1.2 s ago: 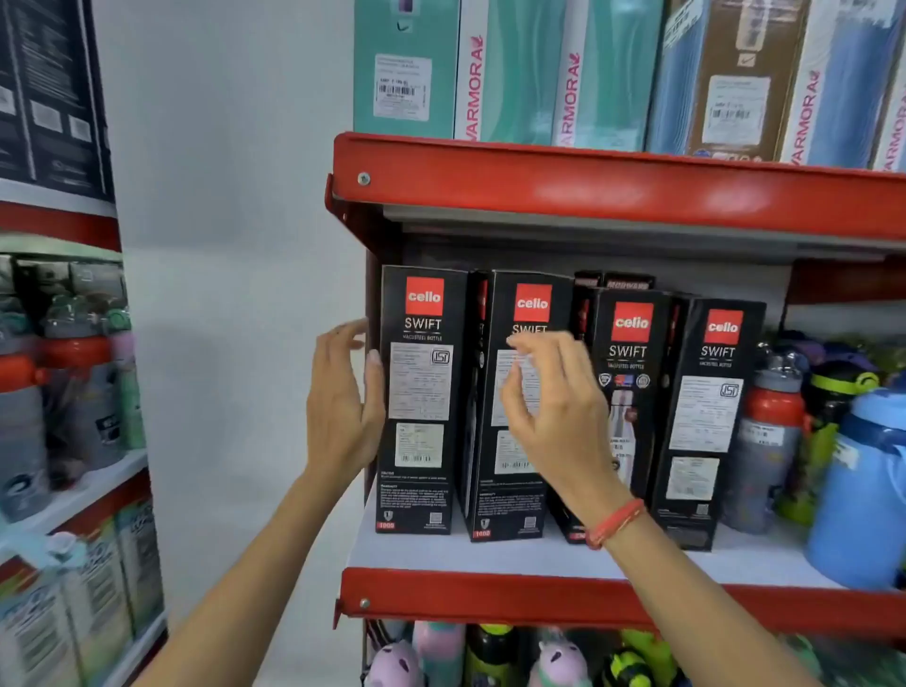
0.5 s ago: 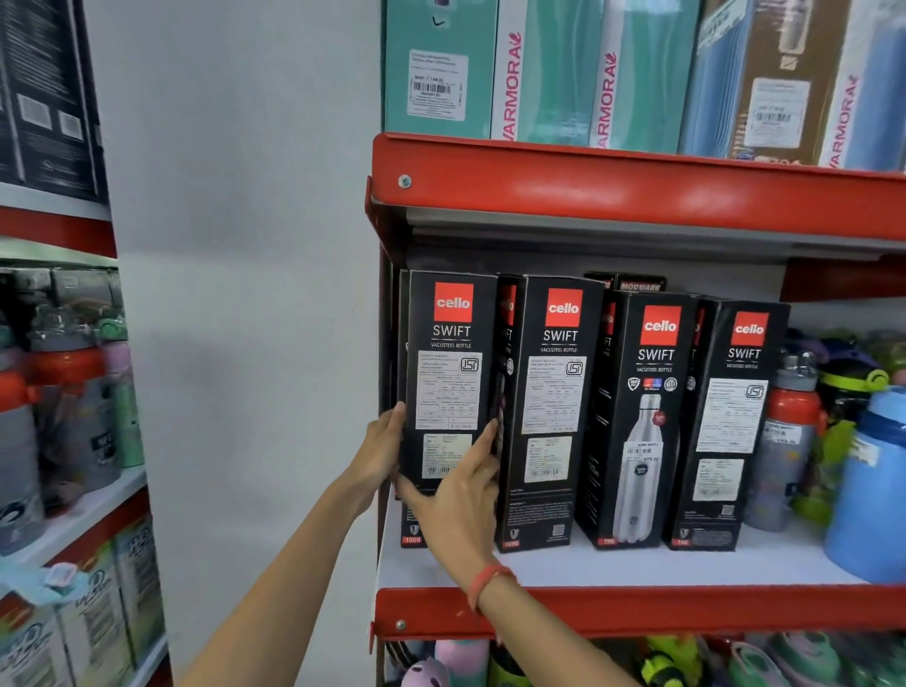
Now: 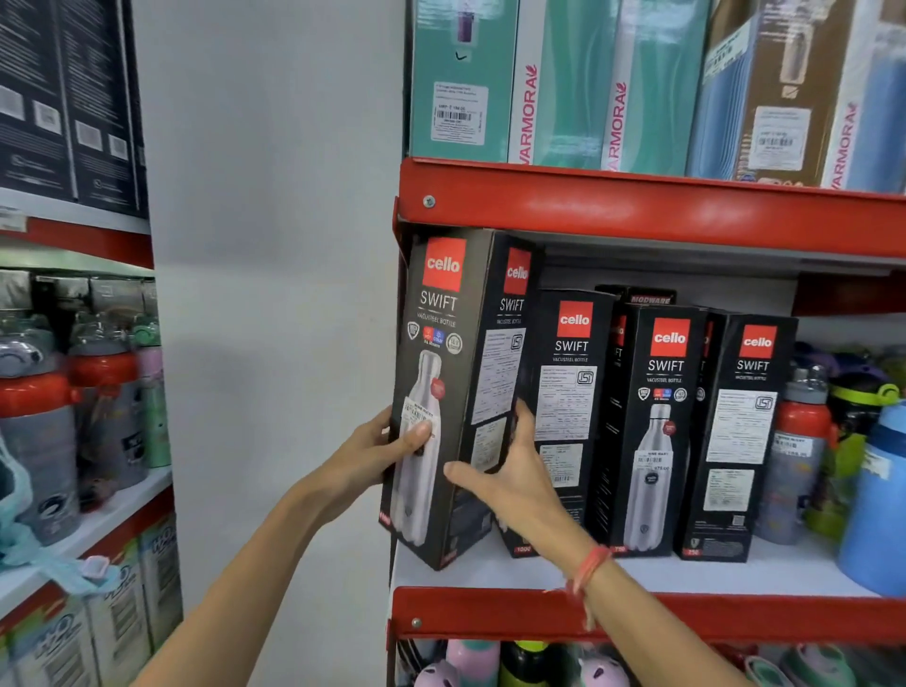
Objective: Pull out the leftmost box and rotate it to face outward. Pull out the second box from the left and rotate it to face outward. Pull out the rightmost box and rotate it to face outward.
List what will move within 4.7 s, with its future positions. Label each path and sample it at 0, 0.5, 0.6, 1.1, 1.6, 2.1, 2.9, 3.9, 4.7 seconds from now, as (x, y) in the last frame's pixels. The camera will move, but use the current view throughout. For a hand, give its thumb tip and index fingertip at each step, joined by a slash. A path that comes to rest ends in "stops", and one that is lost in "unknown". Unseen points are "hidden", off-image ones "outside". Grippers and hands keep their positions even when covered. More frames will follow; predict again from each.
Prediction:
black Cello Swift bottle box: (456, 397) (453, 415) (456, 418) stops
black Cello Swift bottle box: (562, 418) (562, 418) (562, 418) (561, 419) (597, 419) (577, 415) (555, 418) (566, 420) (566, 420)
black Cello Swift bottle box: (736, 436) (736, 436) (736, 436) (736, 436) (736, 436) (736, 436) (736, 436) (772, 443) (748, 437)
left hand: (431, 428)/(429, 407) (461, 444)/(427, 397) (463, 450)/(423, 399) (461, 455)/(420, 415) (539, 467)/(494, 413) (584, 477)/(532, 387) (554, 471)/(513, 413) (782, 488)/(730, 389) (709, 473)/(690, 441)
right hand: (444, 469)/(505, 389) (466, 452)/(496, 373) (471, 453)/(497, 380) (523, 438)/(603, 412) (582, 464)/(642, 396) (602, 449)/(597, 375) (681, 414)/(683, 388) (797, 468)/(785, 378) (746, 449)/(794, 384)

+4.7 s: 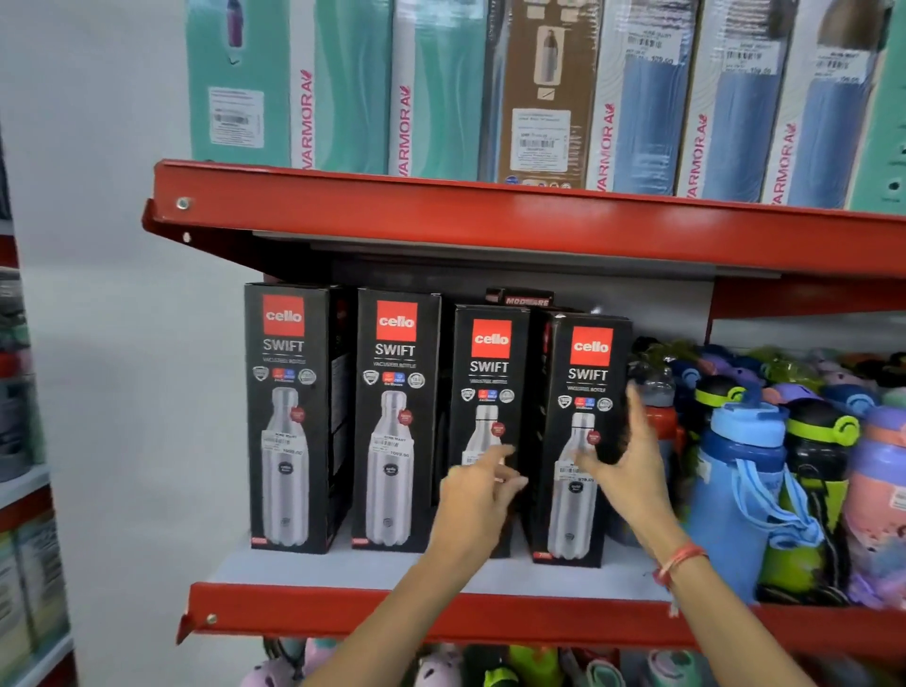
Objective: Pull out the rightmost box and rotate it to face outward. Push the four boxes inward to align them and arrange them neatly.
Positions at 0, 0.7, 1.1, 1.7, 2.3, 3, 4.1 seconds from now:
black Cello Swift bottle box: (289, 418) (278, 417) (259, 437) stops
black Cello Swift bottle box: (394, 419) (394, 419) (394, 419) (394, 417) (382, 435) stops
black Cello Swift bottle box: (486, 425) (486, 425) (486, 425) (486, 425) (486, 425) (485, 431) (487, 449)
left hand: (517, 474)/(511, 442) (229, 464)/(233, 426) (167, 519)/(191, 463) (370, 481)/(349, 457) (320, 536)/(322, 489) (469, 499)/(448, 479) (592, 509)/(547, 479)
right hand: (572, 451)/(624, 386) (257, 475)/(319, 430) (236, 524)/(310, 460) (402, 481)/(432, 457) (398, 529)/(427, 484) (505, 496)/(520, 468) (611, 490)/(631, 463)

